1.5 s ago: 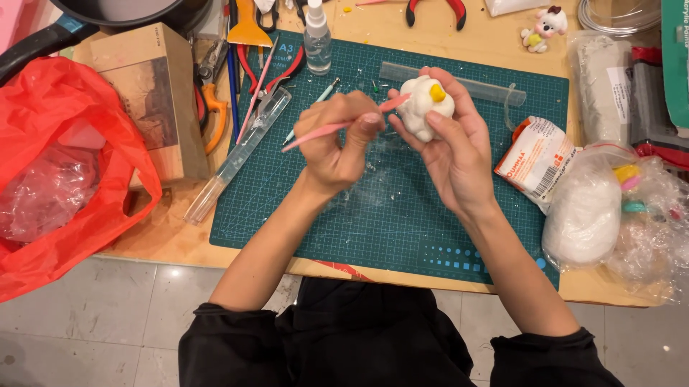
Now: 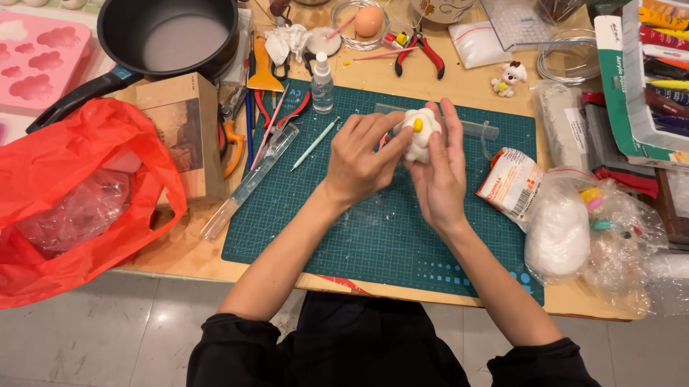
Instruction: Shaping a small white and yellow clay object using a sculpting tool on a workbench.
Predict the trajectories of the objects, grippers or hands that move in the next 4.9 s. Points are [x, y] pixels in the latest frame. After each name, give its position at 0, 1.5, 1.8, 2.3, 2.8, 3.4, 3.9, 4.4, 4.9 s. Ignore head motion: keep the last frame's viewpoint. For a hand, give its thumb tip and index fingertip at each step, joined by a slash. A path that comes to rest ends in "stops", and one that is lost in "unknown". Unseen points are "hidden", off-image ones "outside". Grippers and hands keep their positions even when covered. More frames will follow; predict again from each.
white and yellow clay figure: [419, 134] [407, 138] [411, 130] [413, 125] [416, 127] [417, 125] [433, 120] stops
pink sculpting tool: [383, 141] [383, 141] [383, 141] [383, 141] [383, 141] [383, 141] [373, 124] [389, 138] [391, 162]
left hand: [400, 147]/[410, 126] [397, 138]/[401, 108] [403, 139]/[394, 111] [404, 134]/[396, 117] [403, 136]/[401, 124] [392, 124]/[392, 108] [365, 132]/[359, 130] [390, 138]/[394, 126] [416, 157]/[423, 145]
right hand: [439, 133]/[444, 100] [437, 124]/[396, 120] [437, 118]/[407, 113] [430, 123]/[407, 110] [428, 130]/[412, 106] [444, 121]/[418, 106] [465, 114]/[436, 98] [460, 117]/[436, 98] [458, 123]/[439, 99]

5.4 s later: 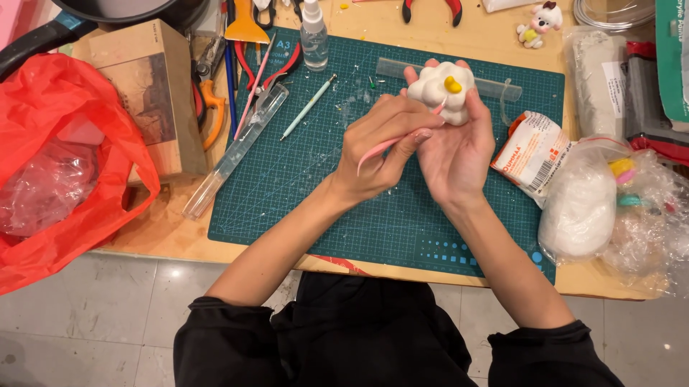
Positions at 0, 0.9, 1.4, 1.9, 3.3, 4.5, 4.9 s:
white and yellow clay figure: [444, 92] [443, 93] [442, 93] [442, 94] [445, 91] [443, 79] [435, 83]
pink sculpting tool: [396, 140] [410, 151] [407, 150] [409, 150] [392, 130] [386, 125] [393, 234]
left hand: [431, 133]/[437, 117] [433, 148]/[437, 138] [426, 149]/[432, 140] [427, 152]/[431, 142] [404, 127]/[410, 124] [361, 112]/[379, 94] [392, 68]/[400, 56]
right hand: [477, 92]/[455, 58] [475, 91]/[455, 57] [472, 92]/[454, 58] [467, 94]/[451, 60] [468, 90]/[454, 56] [477, 64]/[435, 53] [466, 67]/[430, 59]

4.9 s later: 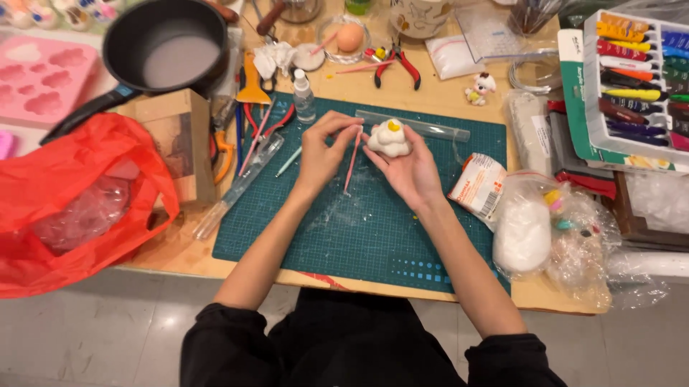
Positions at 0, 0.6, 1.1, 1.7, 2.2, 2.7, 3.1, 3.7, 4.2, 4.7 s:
white and yellow clay figure: [390, 139] [393, 145] [408, 128] [392, 136] [382, 141] [392, 138] [390, 139] [414, 131] stops
small clear spray bottle: [304, 98] [304, 98] [304, 98] [304, 98] [304, 98] [304, 98] [304, 98] [297, 104] [368, 142] [346, 150]
left hand: [356, 128]/[361, 121] [395, 129]/[392, 124] [400, 141]/[400, 109] [392, 154]/[388, 111] [391, 167]/[387, 116] [393, 156]/[389, 112] [370, 122]/[392, 111] [318, 103]/[286, 71] [384, 144]/[385, 113] [355, 132]/[347, 114]
right hand: [409, 126]/[384, 123] [410, 128]/[382, 122] [435, 125]/[407, 112] [423, 128]/[390, 116] [408, 134]/[379, 128] [419, 131]/[384, 124] [418, 130]/[390, 123] [435, 124]/[404, 117] [441, 122]/[408, 122] [443, 125]/[410, 120]

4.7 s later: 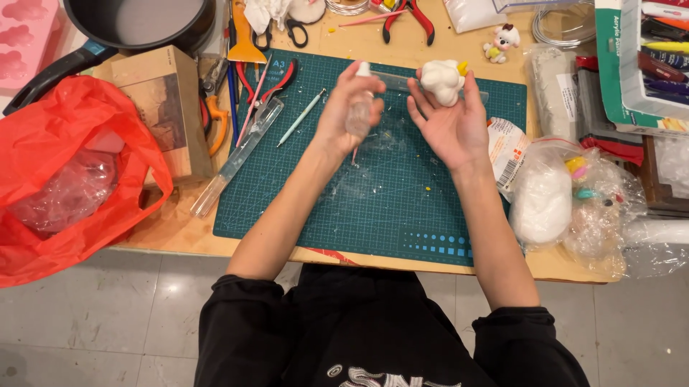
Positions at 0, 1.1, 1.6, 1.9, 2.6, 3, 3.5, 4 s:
pink sculpting tool: [355, 154] [355, 154] [355, 154] [355, 154] [368, 113] [395, 84] [388, 85] [395, 87]
small clear spray bottle: [360, 100] [393, 94] [353, 59] [333, 52] [329, 60] stops
left hand: [371, 78]/[361, 57] [402, 109]/[404, 65] [370, 68]/[351, 20] [349, 61]/[326, 11] [362, 119]/[357, 114] [401, 91]/[395, 87] [385, 93]/[384, 93] [395, 93]/[389, 93]
right hand: [475, 73]/[435, 66] [465, 80]/[431, 69] [471, 77]/[434, 68] [475, 73]/[438, 64] [478, 77]/[442, 66] [477, 79]/[440, 68] [486, 78]/[451, 65] [485, 77]/[447, 65]

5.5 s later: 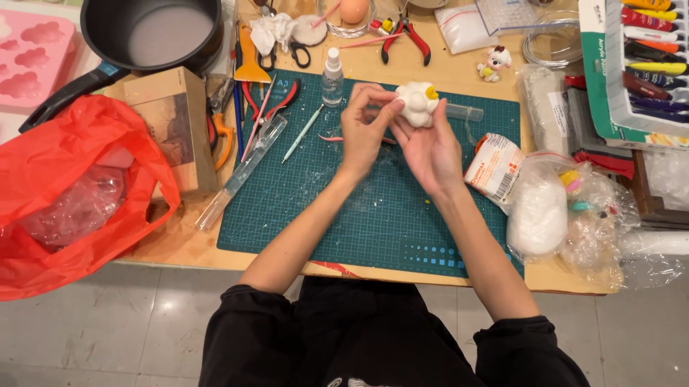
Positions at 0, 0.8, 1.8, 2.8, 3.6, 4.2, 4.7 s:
white and yellow clay figure: [417, 103] [417, 103] [405, 113] [414, 106] [408, 103] [406, 107] [410, 113]
left hand: [399, 104]/[396, 98] [395, 102]/[394, 98] [388, 99]/[395, 95] [414, 123]/[406, 85] [413, 120]/[401, 90] [414, 127]/[399, 96] [421, 135]/[405, 98]
right hand: [448, 101]/[413, 87] [447, 100]/[410, 86] [432, 101]/[406, 89] [438, 95]/[405, 94] [426, 102]/[408, 100] [424, 109]/[409, 111] [433, 106]/[415, 109]

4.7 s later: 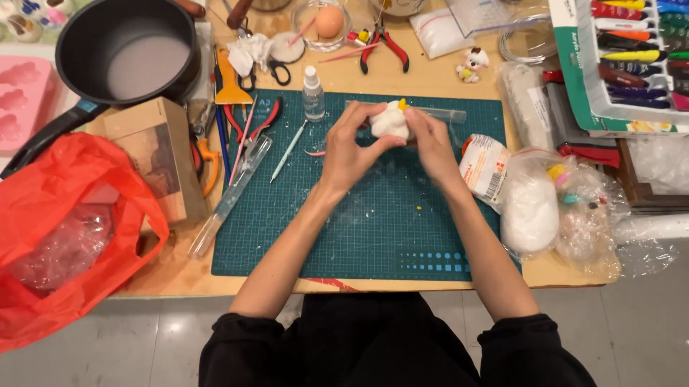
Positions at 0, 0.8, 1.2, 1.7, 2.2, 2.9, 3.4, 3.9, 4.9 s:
left hand: [401, 142]/[383, 106] [400, 138]/[381, 104] [400, 140]/[381, 102] [397, 143]/[384, 103] [399, 147]/[384, 105] [391, 143]/[381, 105] [386, 134]/[385, 95] [377, 133]/[381, 107] [389, 132]/[386, 92]
right hand: [412, 113]/[395, 116] [411, 117]/[394, 104] [413, 121]/[396, 99] [408, 126]/[397, 102] [413, 119]/[399, 108] [411, 128]/[397, 112] [421, 109]/[387, 94] [414, 113]/[384, 116] [412, 113]/[381, 102]

